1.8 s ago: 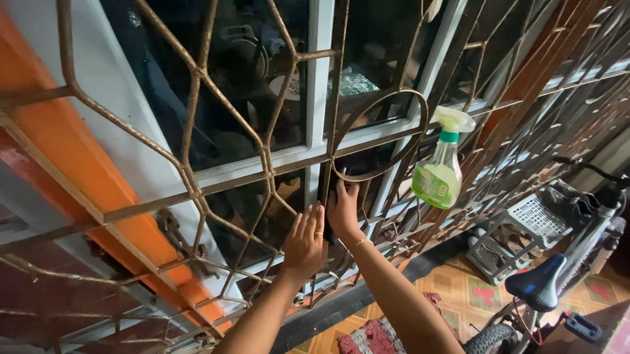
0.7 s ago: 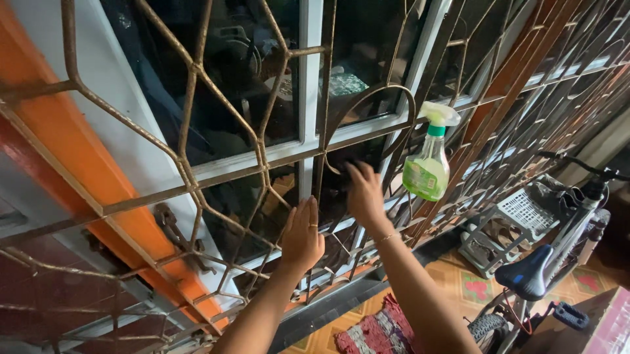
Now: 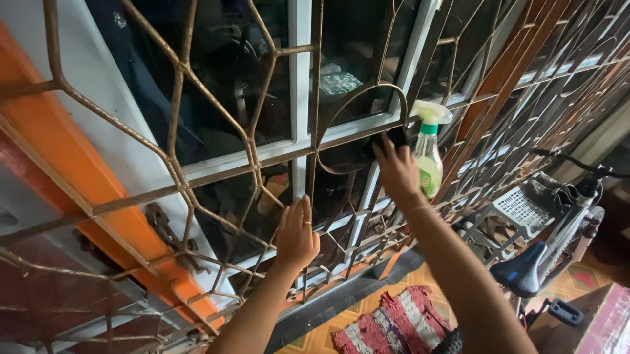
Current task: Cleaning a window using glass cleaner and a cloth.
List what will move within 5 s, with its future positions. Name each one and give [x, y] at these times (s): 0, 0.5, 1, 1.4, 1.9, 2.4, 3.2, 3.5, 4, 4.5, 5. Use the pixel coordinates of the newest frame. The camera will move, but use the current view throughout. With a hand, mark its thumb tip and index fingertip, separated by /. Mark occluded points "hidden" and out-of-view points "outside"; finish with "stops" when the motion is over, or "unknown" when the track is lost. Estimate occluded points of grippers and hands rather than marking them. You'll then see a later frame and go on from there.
black cloth: [389, 144] [326, 205] [343, 184] [340, 176] [327, 190] [334, 183] [365, 200] [373, 175] [376, 181] [359, 189] [341, 196]
left hand: [310, 228]/[305, 197] [313, 229]/[307, 197] [312, 227]/[306, 196] [312, 227]/[307, 196] [313, 227]/[307, 196] [312, 229]/[306, 197] [317, 225]/[310, 194] [329, 209]/[329, 181] [315, 201]/[318, 178] stops
right hand: [388, 161]/[374, 142] [329, 179]/[324, 152] [363, 196]/[342, 174] [343, 187]/[333, 178] [329, 184]/[319, 170] [344, 190]/[333, 182] [381, 186]/[392, 164] [380, 163]/[392, 137] [385, 157]/[388, 134] [371, 170]/[369, 149] [353, 190]/[353, 161]

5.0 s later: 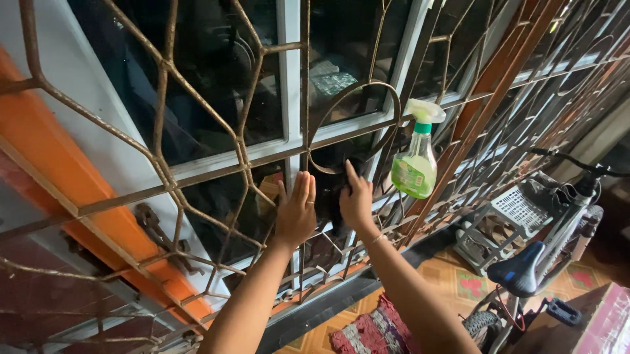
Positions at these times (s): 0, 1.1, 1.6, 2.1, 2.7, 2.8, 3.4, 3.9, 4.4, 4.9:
black cloth: [336, 197] [336, 192] [337, 192] [333, 195] [334, 198] [335, 208] [345, 216] [343, 214] [345, 221] [351, 232]
left hand: [308, 200]/[311, 176] [309, 200]/[312, 176] [309, 201]/[311, 176] [308, 201]/[311, 176] [308, 202]/[312, 176] [309, 201]/[313, 176] [337, 199]/[343, 170] [330, 202]/[337, 172] stops
right hand: [348, 190]/[346, 162] [343, 196]/[337, 175] [342, 195]/[338, 177] [341, 197]/[337, 174] [342, 204]/[333, 181] [342, 219]/[331, 196] [340, 199]/[344, 180] [345, 211]/[359, 180] [350, 210]/[348, 187] [362, 227]/[366, 209]

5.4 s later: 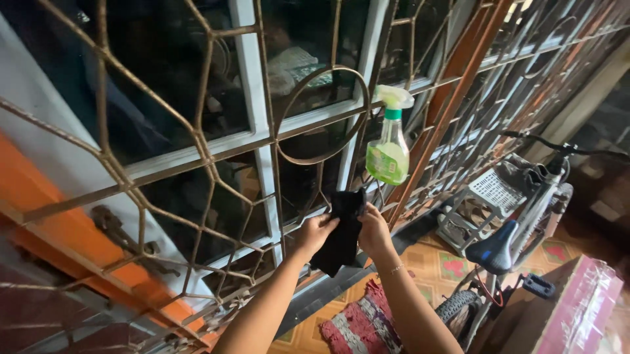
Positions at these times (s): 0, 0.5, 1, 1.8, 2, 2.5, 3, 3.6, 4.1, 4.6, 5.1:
green glass cleaner spray bottle: [389, 144] [389, 144] [389, 144] [389, 144] [389, 144] [381, 144] [380, 144] [388, 131] [355, 189] [334, 221] [338, 238]
black cloth: [340, 232] [341, 236] [344, 244] [350, 232] [351, 218] [350, 203] [345, 205] [343, 207] [318, 214] [295, 229] [302, 235]
left hand: [337, 220]/[335, 219] [327, 219]/[325, 218] [337, 239]/[333, 222] [338, 223]/[340, 213] [335, 214]/[336, 204] [334, 197]/[329, 188] [331, 198]/[324, 191] [328, 197]/[326, 188] [301, 200]/[299, 191] [286, 208]/[281, 203] [288, 214]/[286, 206]
right hand: [360, 216]/[360, 202] [363, 230]/[369, 229] [354, 249]/[355, 224] [354, 221]/[358, 210] [369, 174]/[384, 159] [376, 127]/[396, 112] [376, 125]/[395, 111] [382, 125]/[406, 113] [344, 165]/[363, 149] [324, 189]/[336, 172] [328, 210]/[336, 184]

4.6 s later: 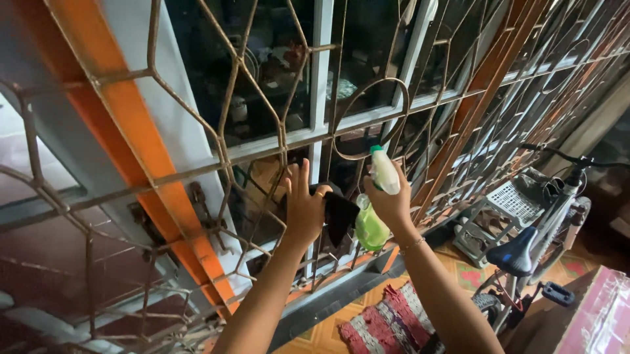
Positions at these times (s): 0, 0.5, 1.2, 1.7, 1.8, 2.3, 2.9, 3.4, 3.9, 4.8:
green glass cleaner spray bottle: [376, 204] [383, 218] [319, 166] [294, 152] [297, 149] [302, 142] [285, 117] [268, 93] [312, 72] [250, 179]
black cloth: [338, 213] [346, 217] [298, 183] [288, 174] [289, 173] [285, 172] [279, 166] [263, 154] [282, 154] [257, 209]
left hand: [330, 194]/[326, 190] [334, 199]/[332, 191] [277, 167]/[272, 157] [264, 161]/[261, 147] [266, 159]/[260, 146] [261, 158]/[256, 147] [251, 155]/[248, 144] [237, 135]/[235, 123] [259, 127]/[257, 119] [239, 186]/[236, 167]
right hand: [365, 177]/[376, 163] [370, 194]/[377, 173] [307, 134]/[311, 112] [295, 123]/[295, 100] [297, 121]/[296, 101] [291, 105]/[294, 89] [273, 77]/[278, 43] [249, 36]/[259, 12] outside [241, 134]/[245, 110]

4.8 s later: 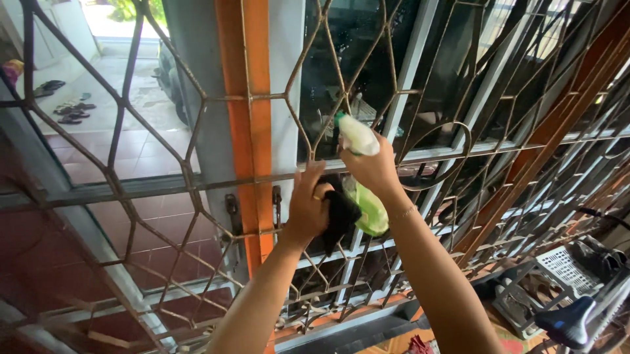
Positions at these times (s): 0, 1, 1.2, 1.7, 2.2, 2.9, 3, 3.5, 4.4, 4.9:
green glass cleaner spray bottle: [364, 180] [439, 193] [439, 181] [435, 180] [422, 191] stops
black cloth: [339, 212] [411, 232] [418, 235] [401, 236] [394, 226] [395, 170] [402, 157] [400, 60] [380, 67] [383, 57]
left hand: [328, 190]/[328, 175] [397, 210]/[399, 203] [406, 214]/[406, 206] [392, 215]/[393, 209] [383, 208]/[384, 199] [386, 173]/[383, 162] [383, 170]/[393, 154] [362, 118]/[352, 85] [354, 126]/[350, 87] [353, 126]/[349, 87]
right hand: [343, 149]/[348, 132] [436, 158]/[446, 159] [441, 152]/[450, 150] [432, 144]/[445, 145] [426, 158]/[453, 152] [387, 182]/[398, 164] [388, 168]/[403, 147] [406, 75]/[405, 37] [392, 72]/[379, 46] [393, 58]/[385, 25]

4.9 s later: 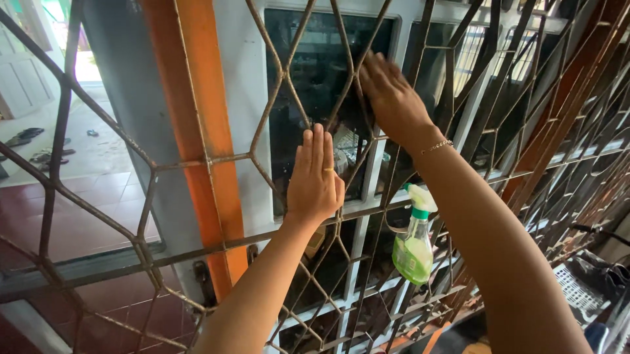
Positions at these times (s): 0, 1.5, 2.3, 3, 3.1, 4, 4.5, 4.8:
black cloth: [359, 96] [361, 96] [365, 96] [363, 107] [360, 101] [372, 49] [366, 49] [363, 85]
right hand: [370, 96]/[358, 65] [353, 117]/[373, 73] [368, 111]/[371, 74] [368, 99]/[367, 73] [370, 89]/[367, 64] [377, 63]/[367, 45] [367, 58]/[365, 56] [366, 85]/[357, 80]

